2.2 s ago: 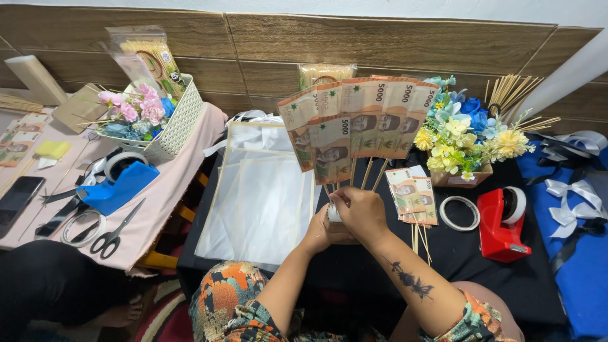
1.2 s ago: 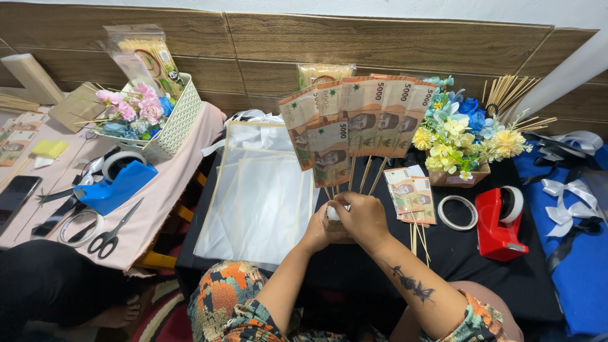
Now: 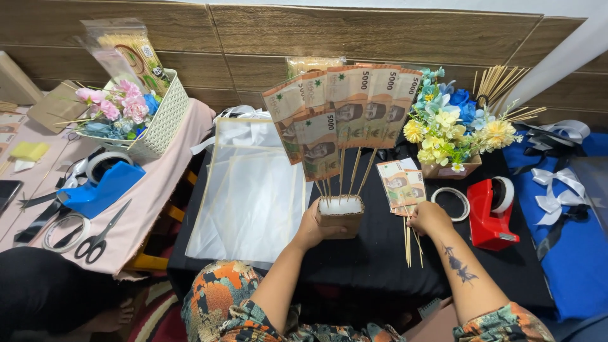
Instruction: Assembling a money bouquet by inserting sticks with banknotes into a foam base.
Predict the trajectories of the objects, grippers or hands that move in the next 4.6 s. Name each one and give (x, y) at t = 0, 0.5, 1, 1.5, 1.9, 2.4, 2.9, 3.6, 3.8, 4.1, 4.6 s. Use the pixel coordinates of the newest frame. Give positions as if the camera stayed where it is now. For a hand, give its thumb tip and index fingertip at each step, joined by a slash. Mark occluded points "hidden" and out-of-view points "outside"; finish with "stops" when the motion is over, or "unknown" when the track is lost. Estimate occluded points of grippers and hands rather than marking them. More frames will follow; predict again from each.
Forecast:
banknote on a stick: (406, 189) (440, 105) (406, 120) (397, 124) (387, 124) (383, 121) (381, 124) (375, 133) (374, 135) (373, 138) (373, 140)
right hand: (409, 223)/(413, 228) (416, 169)/(418, 168) (369, 176)/(372, 178) (364, 179)/(366, 181) (362, 180)/(363, 183) (363, 179)/(364, 180) (360, 180)/(362, 183) (358, 190)/(361, 191) (356, 192)/(360, 194) stops

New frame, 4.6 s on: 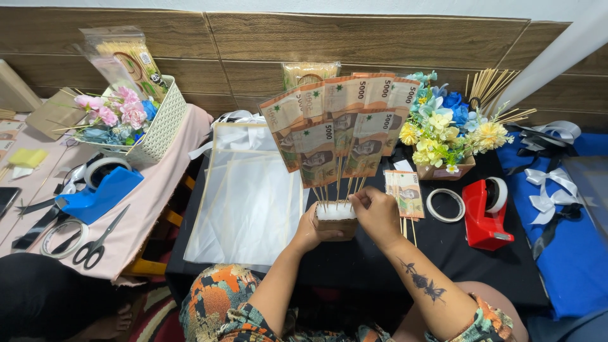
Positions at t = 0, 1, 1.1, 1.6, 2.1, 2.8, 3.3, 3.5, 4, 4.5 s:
banknote on a stick: (408, 195) (408, 195) (408, 195) (408, 195) (405, 196) (415, 160) (489, 118) (425, 124) (344, 144) (334, 142)
right hand: (353, 198)/(356, 200) (353, 199)/(356, 200) (352, 202)/(355, 202) (414, 197)/(416, 197) (404, 232)/(409, 239) (417, 205)/(418, 206) (425, 157)/(430, 160) (379, 170)/(384, 171) (334, 185)/(337, 187) (332, 187)/(334, 188)

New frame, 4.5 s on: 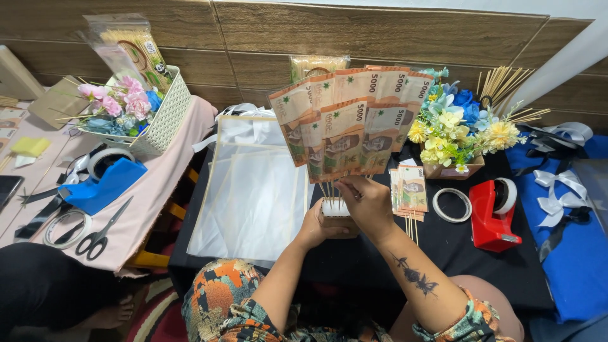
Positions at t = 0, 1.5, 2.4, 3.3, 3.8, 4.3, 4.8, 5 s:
banknote on a stick: (343, 137) (345, 148) (343, 148) (332, 151) stops
banknote on a stick: (412, 189) (412, 189) (412, 189) (413, 190) (447, 116) (386, 132) (368, 136) (367, 135)
right hand: (339, 183)/(341, 185) (340, 193)/(344, 197) (340, 198)/(342, 199) (418, 228)/(419, 232) (415, 168)/(418, 169) (358, 178)/(364, 180) (352, 181)/(357, 184) (353, 182)/(356, 185)

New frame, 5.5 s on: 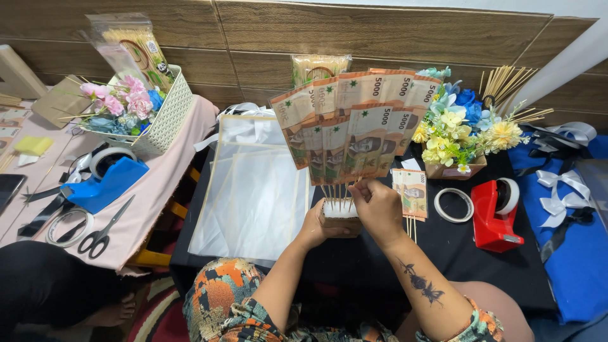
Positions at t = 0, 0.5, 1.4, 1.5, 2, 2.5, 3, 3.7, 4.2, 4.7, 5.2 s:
right hand: (353, 188)/(358, 191) (350, 192)/(356, 194) (351, 194)/(353, 192) (351, 193)/(354, 192) (352, 194)/(354, 193) (352, 195)/(354, 193) (402, 163)/(405, 159) (391, 158)/(404, 148) (372, 165)/(383, 158) (375, 167)/(390, 163) (385, 171)/(396, 158)

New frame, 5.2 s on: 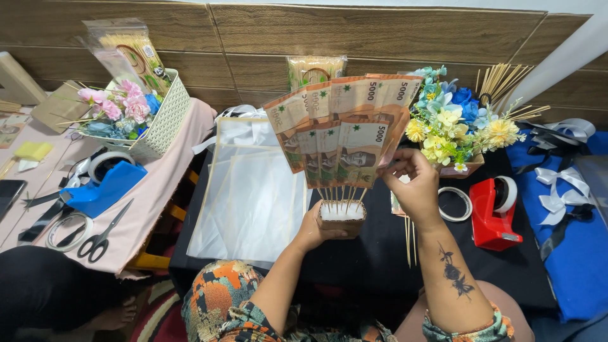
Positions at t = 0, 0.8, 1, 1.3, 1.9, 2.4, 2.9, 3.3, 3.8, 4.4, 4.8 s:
left hand: (350, 235)/(337, 206) (351, 235)/(336, 206) (350, 235)/(336, 207) (350, 235)/(336, 210) (350, 234)/(335, 202) (345, 233)/(319, 205) (342, 235)/(316, 209) (342, 234)/(319, 211) stops
right hand: (380, 170)/(391, 157) (362, 172)/(358, 162) (363, 175)/(356, 163) (344, 191)/(332, 178) (360, 207)/(373, 185) (333, 220)/(350, 192) (338, 224)/(354, 196) (339, 225)/(357, 195) (362, 205)/(362, 207) (388, 202)/(386, 200) (404, 234)/(408, 229)

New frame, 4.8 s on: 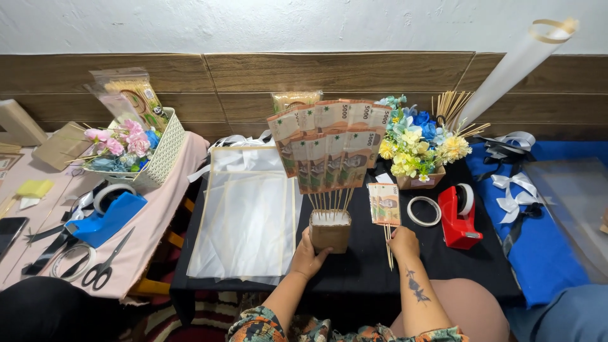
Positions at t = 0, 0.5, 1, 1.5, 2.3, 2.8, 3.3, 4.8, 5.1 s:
banknote on a stick: (386, 203) (421, 158) (336, 149) (328, 156) (324, 153) (322, 160) (324, 162) (324, 170) (323, 172)
right hand: (389, 241)/(392, 236) (392, 207)/(395, 202) (326, 197)/(327, 195) (324, 202)/(326, 200) (324, 203)/(326, 201) (324, 209)/(326, 208) (323, 199)/(324, 199) (323, 208)/(325, 209) (324, 210)/(326, 211)

